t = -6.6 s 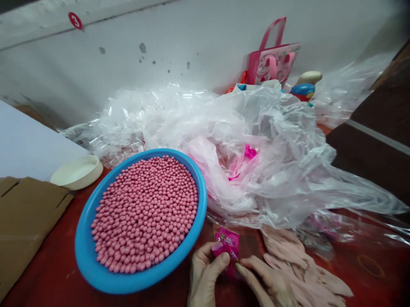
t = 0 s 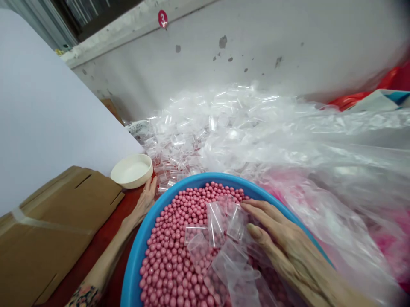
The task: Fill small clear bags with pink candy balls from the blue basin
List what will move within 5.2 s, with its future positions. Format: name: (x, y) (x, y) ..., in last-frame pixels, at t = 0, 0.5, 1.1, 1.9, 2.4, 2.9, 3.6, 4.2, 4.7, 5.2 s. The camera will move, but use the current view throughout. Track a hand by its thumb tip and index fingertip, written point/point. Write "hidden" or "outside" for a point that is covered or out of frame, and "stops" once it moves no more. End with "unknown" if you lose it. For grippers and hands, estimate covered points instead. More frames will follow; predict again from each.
bunch of small clear bags: (223, 243) (223, 243) (223, 243) (223, 243) (247, 246) (240, 226) (229, 227) stops
small clear bag: hidden hidden (179, 201) (197, 213) hidden hidden hidden hidden hidden hidden
left hand: (165, 189)/(158, 175) (175, 175)/(171, 170) (184, 208)/(179, 201) (194, 242)/(197, 234) (214, 229)/(222, 216) (245, 271)/(266, 266) outside (188, 287)/(185, 296) outside/(201, 287) outside/(210, 296)
right hand: (250, 222)/(238, 206) (248, 219)/(237, 215) outside/(232, 234) unknown

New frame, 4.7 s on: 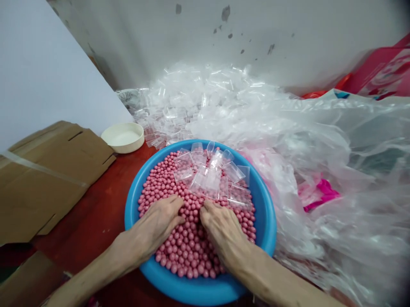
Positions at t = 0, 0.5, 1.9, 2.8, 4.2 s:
small clear bag: hidden (201, 218) (205, 222) (151, 194) (153, 186)
small clear bag: hidden hidden hidden (234, 195) (211, 213)
left hand: (179, 218)/(186, 209) (188, 221)/(193, 209) (207, 223)/(210, 221) (155, 196)/(148, 189) (158, 203)/(153, 191)
right hand: (214, 224)/(200, 222) (197, 223)/(202, 228) (211, 218)/(205, 223) (240, 205)/(228, 196) (211, 219)/(205, 213)

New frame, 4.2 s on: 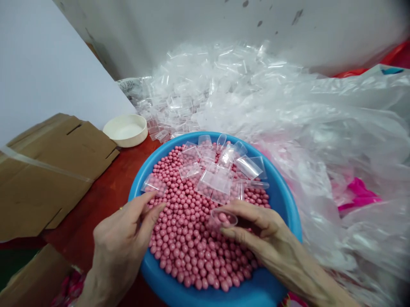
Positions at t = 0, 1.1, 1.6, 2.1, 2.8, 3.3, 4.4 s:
small clear bag: (222, 219) (207, 216) (206, 232) (197, 223) (196, 224) (196, 221) (177, 211)
left hand: (160, 205)/(156, 191) (190, 225)/(192, 220) (200, 235)/(207, 224) (192, 226)/(200, 225) (185, 224)/(196, 225) (189, 224)/(198, 216) (175, 220)/(177, 207)
right hand: (222, 226)/(215, 219) (215, 219)/(205, 221) (210, 234)/(199, 219) (211, 229)/(199, 230) (207, 233)/(196, 222) (211, 231)/(200, 219) (209, 220)/(199, 214)

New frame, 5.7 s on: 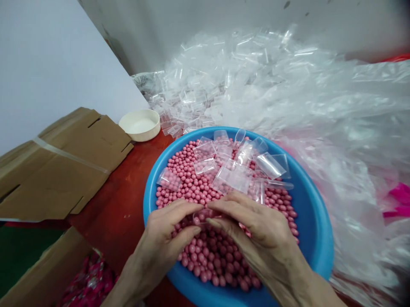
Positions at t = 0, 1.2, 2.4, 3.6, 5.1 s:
small clear bag: (203, 217) (214, 207) (198, 208) (162, 188) (162, 191)
left hand: (195, 223)/(203, 210) (209, 219)/(215, 191) (195, 215)/(199, 187) (162, 188)/(152, 183) (197, 227)/(203, 219)
right hand: (216, 211)/(207, 212) (219, 208)/(210, 194) (205, 207)/(195, 200) (210, 181)/(200, 183) (253, 274)/(221, 245)

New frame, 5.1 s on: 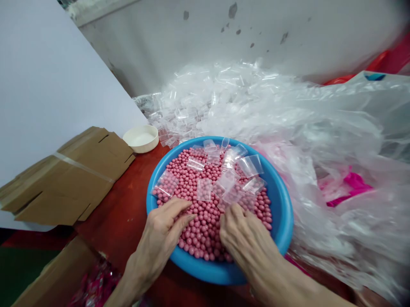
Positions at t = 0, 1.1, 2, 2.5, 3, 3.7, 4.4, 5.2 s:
small clear bag: hidden hidden (204, 209) (197, 211) (201, 215) (195, 214) (193, 208) (189, 185)
left hand: (190, 213)/(195, 207) (190, 210)/(200, 208) (195, 220)/(199, 209) (195, 218)/(195, 215) (197, 223)/(200, 223) (196, 219)/(201, 214) (189, 216)/(193, 210) (174, 205)/(173, 187)
right hand: (235, 246)/(210, 227) (223, 223)/(213, 223) (206, 217)/(207, 216) (214, 237)/(206, 225) (209, 209)/(207, 214) (199, 210)/(195, 211) (198, 205)/(193, 203) (193, 179)/(189, 176)

